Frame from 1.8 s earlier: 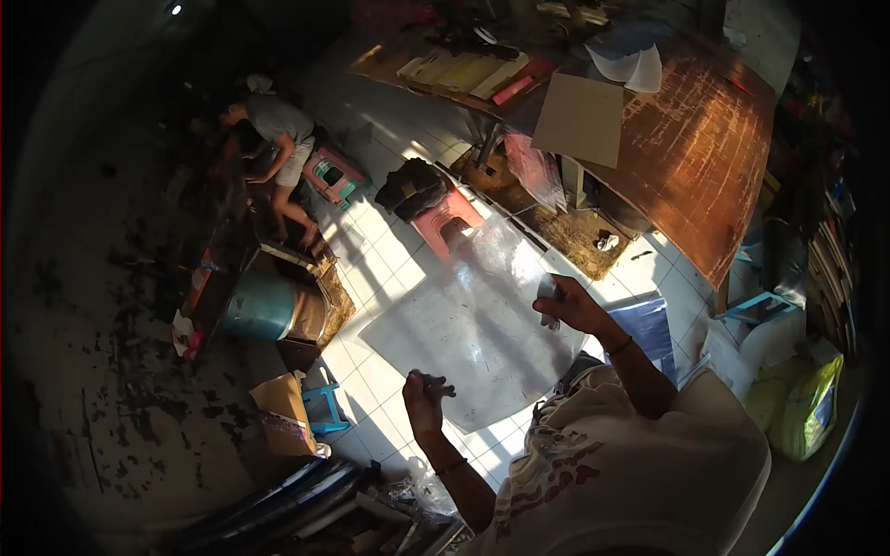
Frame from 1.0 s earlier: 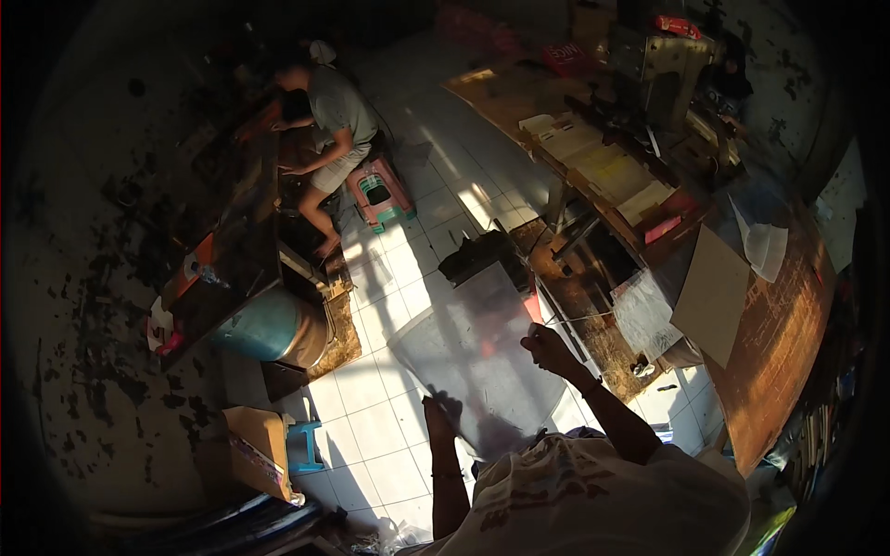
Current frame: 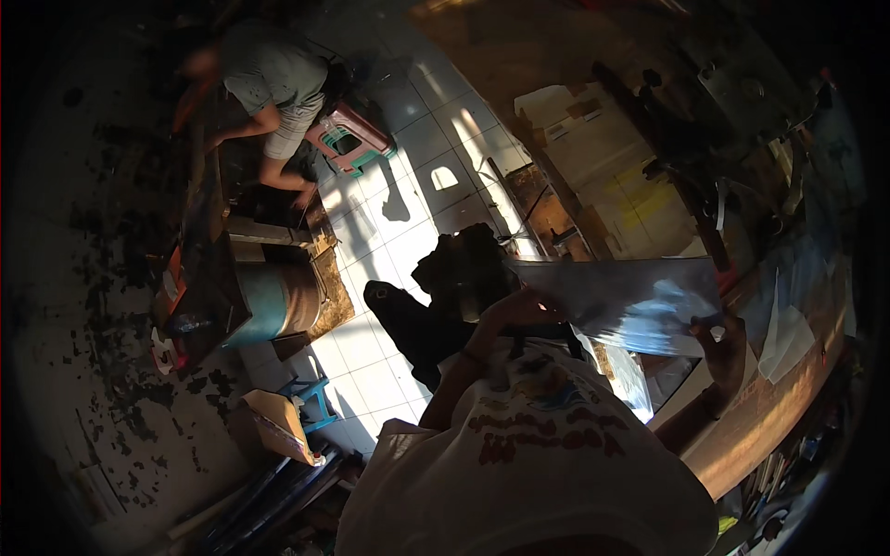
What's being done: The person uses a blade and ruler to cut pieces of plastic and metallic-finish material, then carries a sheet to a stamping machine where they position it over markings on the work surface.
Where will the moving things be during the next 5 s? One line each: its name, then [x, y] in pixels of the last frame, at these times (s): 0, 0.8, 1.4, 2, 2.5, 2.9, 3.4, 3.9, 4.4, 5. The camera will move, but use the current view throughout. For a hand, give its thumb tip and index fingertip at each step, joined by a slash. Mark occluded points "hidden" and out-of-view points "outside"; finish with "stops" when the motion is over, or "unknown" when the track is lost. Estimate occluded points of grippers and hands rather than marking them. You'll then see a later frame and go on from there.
stack of translucent plastic sheets: [619, 303] [495, 95] [572, 217] [575, 307] [563, 303] [565, 317] [565, 308] [540, 191] [503, 135] [516, 149]
clear plastic sheet: hidden outside [528, 30] [517, 22] [536, 27] [500, 24] [483, 28] [451, 25] stops
left hand: [556, 314]/[561, 306] [425, 92]/[465, 95] [560, 42]/[548, 32] outside [507, 12]/[493, 6] [467, 9]/[465, 12] [446, 21]/[431, 21] [423, 127]/[480, 122] [457, 151]/[468, 138] [468, 161]/[479, 154]
right hand: [692, 328]/[701, 322] [535, 97]/[548, 86] [616, 281]/[648, 294] [597, 377]/[622, 382] [564, 388]/[578, 385] [597, 396]/[621, 406] [596, 381]/[619, 387] [613, 261]/[640, 253] [562, 146]/[566, 128] [620, 212]/[615, 219]

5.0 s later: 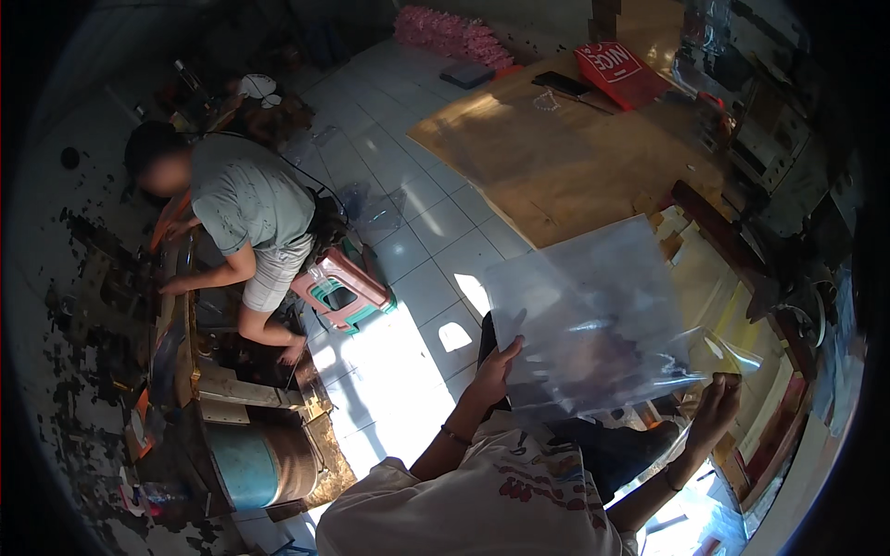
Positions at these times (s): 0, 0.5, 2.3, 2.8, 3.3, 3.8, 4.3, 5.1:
stack of translucent plastic sheets: [584, 320] [583, 237] [644, 78] [680, 125] hidden hidden [783, 511] [783, 511]
clear plastic sheet: [709, 354] [690, 442] [679, 415] [641, 481] [626, 526] [602, 554] outside [701, 360]
left hand: [516, 340]/[523, 325] [489, 269]/[478, 235] [587, 102]/[602, 98] [581, 152]/[576, 138] [795, 473]/[822, 407] unknown
right hand: [723, 376]/[715, 385] [743, 458]/[744, 453] [731, 439]/[726, 439] [688, 511]/[684, 510] outside outside outside [734, 372]/[750, 353]

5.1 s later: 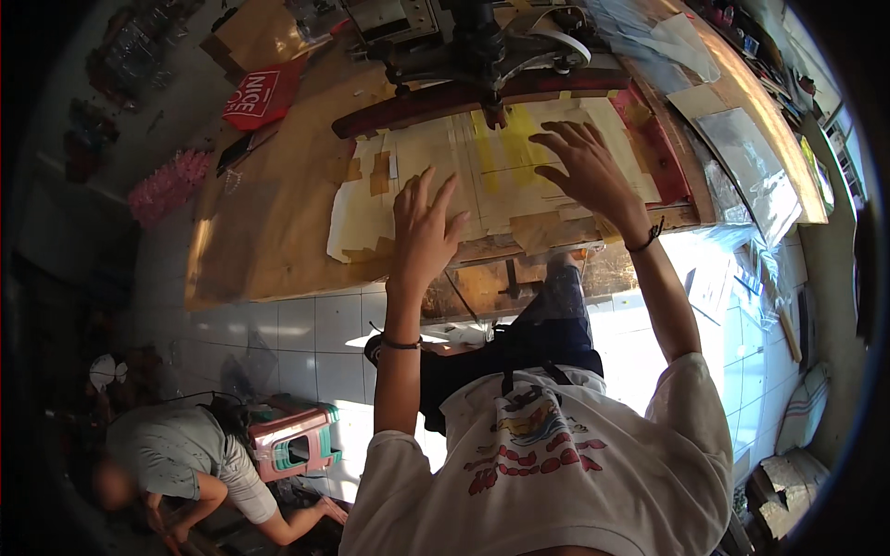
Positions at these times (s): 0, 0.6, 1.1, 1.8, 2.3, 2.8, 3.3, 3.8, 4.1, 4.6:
clear plastic sheet: [508, 202] [498, 195] [499, 193] [500, 201] [495, 204] [503, 206] [503, 209] [494, 219] [496, 219] [496, 209]
left hand: [461, 205]/[446, 174] [442, 181]/[418, 150] [442, 171]/[413, 145] [449, 174]/[418, 140] [435, 206]/[410, 170] [426, 195]/[411, 165] [423, 195]/[412, 165] [416, 201]/[411, 174] stops
right hand: [549, 170]/[545, 141] [506, 157]/[505, 127] [513, 151]/[518, 121] [528, 153]/[538, 123] [566, 175]/[563, 151] [568, 169]/[566, 147] [572, 169]/[569, 153] [580, 170]/[573, 151] stops

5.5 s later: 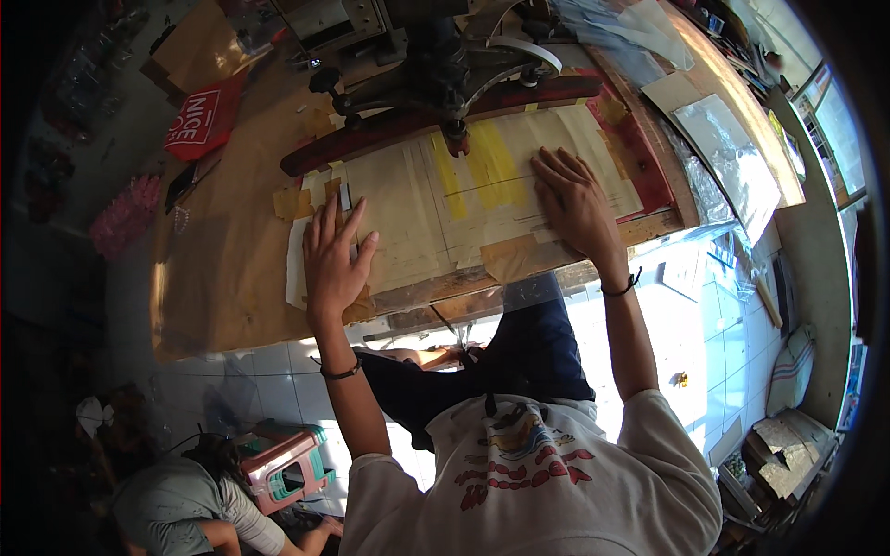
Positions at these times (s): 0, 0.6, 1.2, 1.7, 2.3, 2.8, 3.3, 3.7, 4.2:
left hand: [374, 236]/[362, 200] [370, 240]/[359, 203] [380, 215]/[362, 176] [395, 207]/[365, 173] [391, 194]/[354, 156] [391, 190]/[353, 151] [384, 202]/[349, 167] [378, 246]/[352, 205] [363, 253]/[346, 223]
right hand: [547, 184]/[540, 159] [542, 187]/[533, 162] [538, 172]/[532, 142] [534, 175]/[529, 145] [511, 155]/[508, 118] [507, 150]/[503, 111] [542, 168]/[537, 133] [570, 197]/[562, 179] [554, 191]/[547, 163]

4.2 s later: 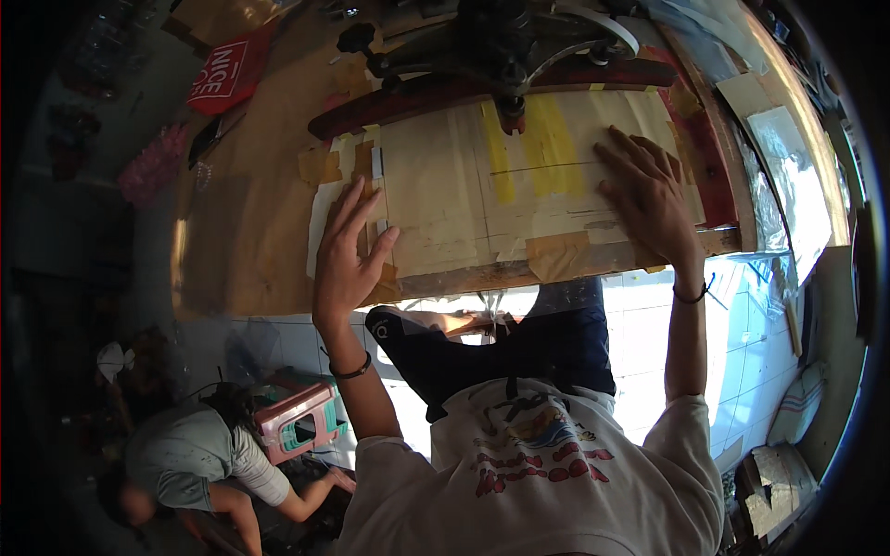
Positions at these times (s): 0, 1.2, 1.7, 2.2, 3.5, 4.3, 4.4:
clear plastic sheet: [501, 222] [498, 229] [500, 222] [502, 226] [544, 248] [504, 209] [505, 206]
left hand: [392, 227]/[375, 191] [385, 223]/[390, 193] [392, 235]/[384, 196] [395, 230]/[385, 194] [526, 249]/[483, 177] [478, 167]/[433, 109] [476, 168]/[432, 109]

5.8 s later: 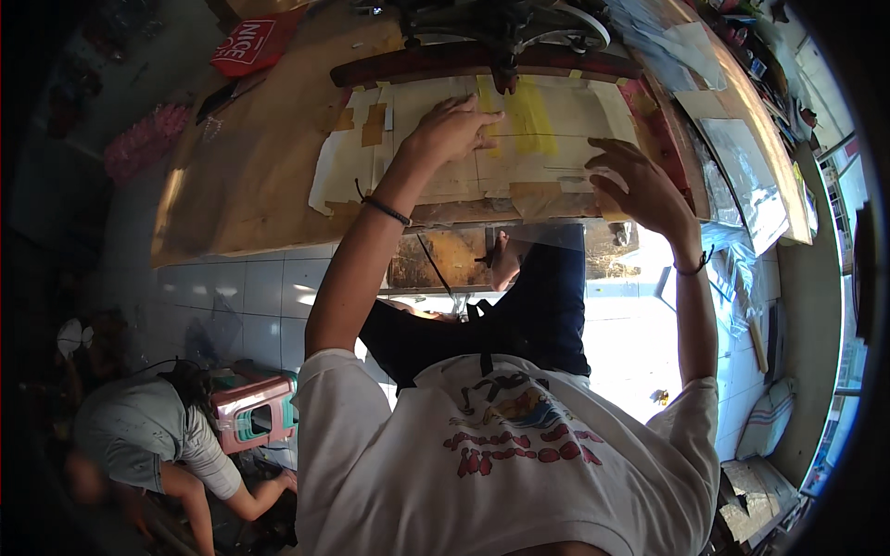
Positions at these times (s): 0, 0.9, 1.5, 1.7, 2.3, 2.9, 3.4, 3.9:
clear plastic sheet: [501, 170] [495, 190] [492, 184] [491, 184] [496, 186] [491, 179] stops
left hand: [498, 143]/[500, 112] [461, 170]/[441, 124] [446, 136]/[426, 98] [444, 131]/[421, 98] [444, 115]/[410, 85] [431, 113]/[399, 89] [409, 156]/[402, 125] [420, 160]/[409, 125]
right hand: [599, 184]/[593, 164] [572, 185]/[581, 158] unknown

